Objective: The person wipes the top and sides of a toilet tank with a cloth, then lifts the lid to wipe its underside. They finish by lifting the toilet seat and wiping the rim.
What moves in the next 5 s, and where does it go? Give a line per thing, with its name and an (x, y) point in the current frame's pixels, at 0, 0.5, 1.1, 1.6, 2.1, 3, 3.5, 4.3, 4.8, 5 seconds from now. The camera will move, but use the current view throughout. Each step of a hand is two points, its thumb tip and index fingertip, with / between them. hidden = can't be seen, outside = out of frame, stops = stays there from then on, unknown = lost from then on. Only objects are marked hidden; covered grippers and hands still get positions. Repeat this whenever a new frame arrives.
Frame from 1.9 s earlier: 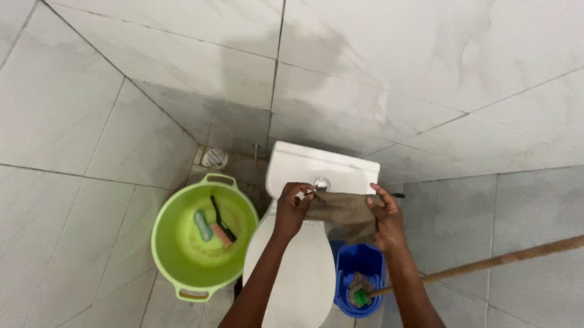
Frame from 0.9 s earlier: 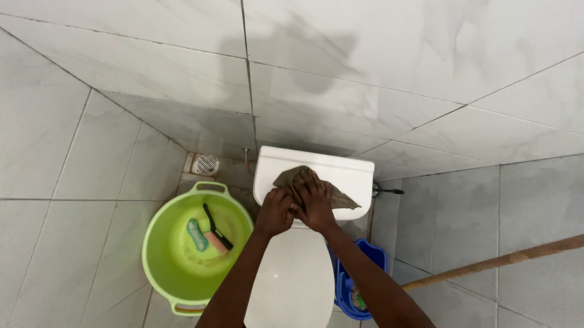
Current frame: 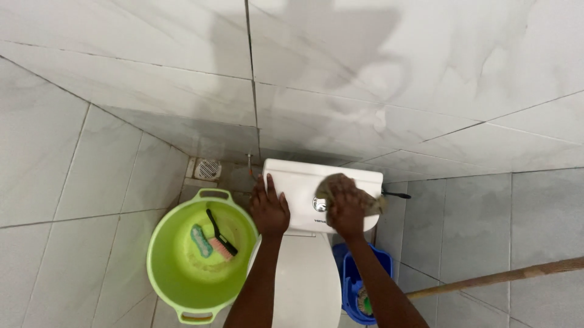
olive-brown cleaning cloth: (349, 194) (352, 191) (349, 193) (360, 181) (358, 176) (348, 214) (319, 189) (343, 196) (331, 206) (315, 194)
left hand: (282, 193)/(268, 175) (282, 192)/(270, 174) (287, 196)/(286, 176) (278, 194)/(277, 176) (279, 195)/(276, 175) (322, 214)/(325, 195) (307, 221)/(300, 198) (327, 219)/(326, 187) (311, 252)/(309, 220) (303, 239)/(292, 209)
right hand: (333, 201)/(333, 181) (322, 199)/(323, 181) (320, 196)/(330, 176) (339, 186)/(349, 167) (323, 180)/(333, 160) (353, 209)/(367, 190) (302, 195)/(305, 174) (333, 190)/(340, 169) (313, 222)/(318, 200) (295, 214)/(295, 192)

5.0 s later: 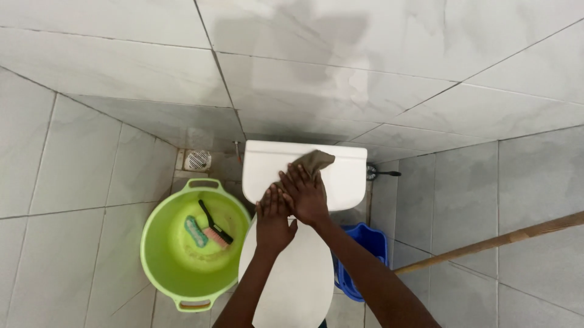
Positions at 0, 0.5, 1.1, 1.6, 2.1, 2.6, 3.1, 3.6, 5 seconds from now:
olive-brown cleaning cloth: (303, 173) (335, 180) (335, 179) (343, 174) (351, 178) (352, 181) (347, 182) (343, 188) (352, 178)
left hand: (294, 219)/(281, 190) (298, 169)/(279, 147) (301, 169)/(282, 145) (300, 169)/(282, 146) (316, 191)/(317, 165) stops
right hand: (284, 194)/(282, 172) (348, 175)/(363, 158) (336, 173)/(345, 165) (344, 179)/(348, 174) (330, 191)/(333, 180) (356, 167)/(362, 167) (351, 173)/(351, 172) (345, 186)/(346, 184) (357, 166)/(358, 166)

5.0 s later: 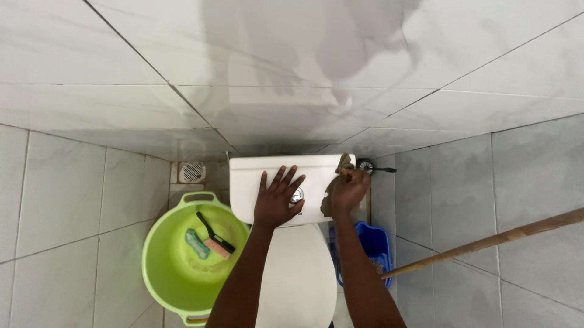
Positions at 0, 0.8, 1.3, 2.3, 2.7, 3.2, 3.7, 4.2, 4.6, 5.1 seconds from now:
olive-brown cleaning cloth: (339, 185) (343, 185) (348, 184) (345, 170) (335, 201) (333, 174) (272, 181) (276, 183) (330, 174) (328, 208)
left hand: (302, 200)/(302, 176) (302, 201)/(301, 176) (301, 201)/(299, 176) (300, 195)/(296, 171) (298, 195)/(294, 170) (295, 192)/(292, 167) (256, 210)/(246, 184) (273, 217)/(260, 194) (320, 192)/(317, 164) (311, 238)/(313, 209)
right hand: (342, 172)/(343, 172) (339, 174)/(339, 172) (335, 176)/(334, 173) (334, 162)/(343, 147) (317, 209)/(326, 188) (295, 172)/(298, 149) (240, 196)/(229, 173) (258, 203)/(243, 184) (314, 169)/(312, 149) (309, 213)/(321, 193)

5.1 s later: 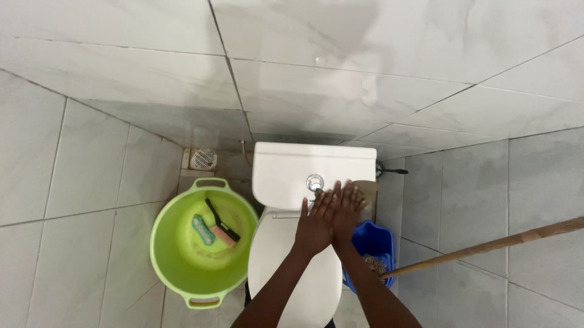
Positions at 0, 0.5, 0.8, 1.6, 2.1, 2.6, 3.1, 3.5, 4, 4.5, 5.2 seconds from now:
olive-brown cleaning cloth: (347, 196) (293, 188) (264, 220) (292, 179) (337, 197) (359, 173) (348, 186) (347, 162) (366, 182) (368, 158) (348, 163)
left hand: (328, 224)/(333, 195) (275, 226)/(266, 198) (245, 220)/(226, 206) (264, 176)/(255, 167) (272, 177)/(257, 164) (301, 166)/(283, 148) (299, 166)/(283, 147) stops
right hand: (326, 200)/(340, 182) (269, 207)/(266, 187) (274, 202)/(280, 185) (280, 201)/(269, 187) (336, 214)/(320, 205) (352, 183)/(356, 175) (330, 186)/(328, 181) (327, 165)/(324, 160) (360, 186)/(377, 181) (363, 156)/(382, 146) (333, 167)/(345, 146)

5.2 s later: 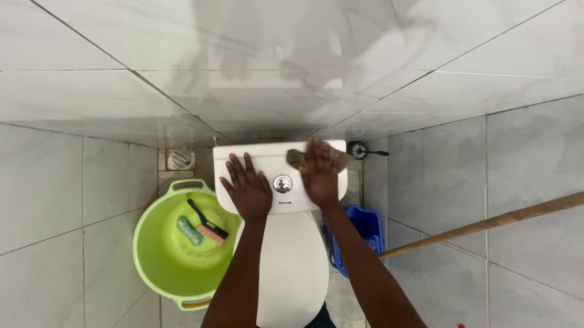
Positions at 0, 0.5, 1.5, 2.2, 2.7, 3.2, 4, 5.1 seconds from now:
olive-brown cleaning cloth: (317, 159) (332, 152) (309, 139) (315, 159) (268, 152) (244, 179) (343, 191) (314, 182)
left hand: (261, 172)/(245, 154) (266, 171)/(249, 154) (267, 177)/(262, 153) (263, 177)/(251, 154) (260, 180)/(245, 162) (249, 217)/(229, 200) (274, 189)/(266, 175) (287, 177)/(274, 156)
right hand: (301, 165)/(311, 141) (326, 157)/(344, 141) (292, 148)/(300, 134) (293, 166)/(308, 142) (246, 168)/(238, 146) (232, 207)/(218, 191) (342, 204)/(323, 189) (312, 183)/(310, 175)

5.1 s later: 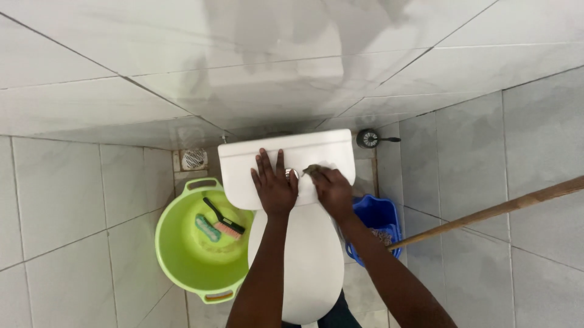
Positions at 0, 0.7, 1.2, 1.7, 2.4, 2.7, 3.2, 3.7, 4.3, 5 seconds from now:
olive-brown cleaning cloth: (319, 175) (310, 174) (347, 147) (343, 138) (348, 165) (346, 197) (317, 174) (341, 142) (335, 168) (266, 142)
left hand: (292, 171)/(279, 150) (291, 170)/(278, 152) (290, 170)/(277, 151) (290, 173)/(276, 153) (290, 172)/(276, 152) (289, 173)/(277, 153) (292, 173)/(279, 153) (289, 174)/(278, 156) (290, 176)/(277, 158) (286, 174)/(266, 158)
right hand: (318, 176)/(315, 168) (303, 177)/(298, 172) (341, 146)/(341, 143) (334, 143)/(340, 134) (350, 147)/(345, 156) (350, 182)/(346, 190) (304, 190)/(305, 163) (343, 151)/(354, 144) (342, 179)/(348, 160) (269, 152)/(261, 134)

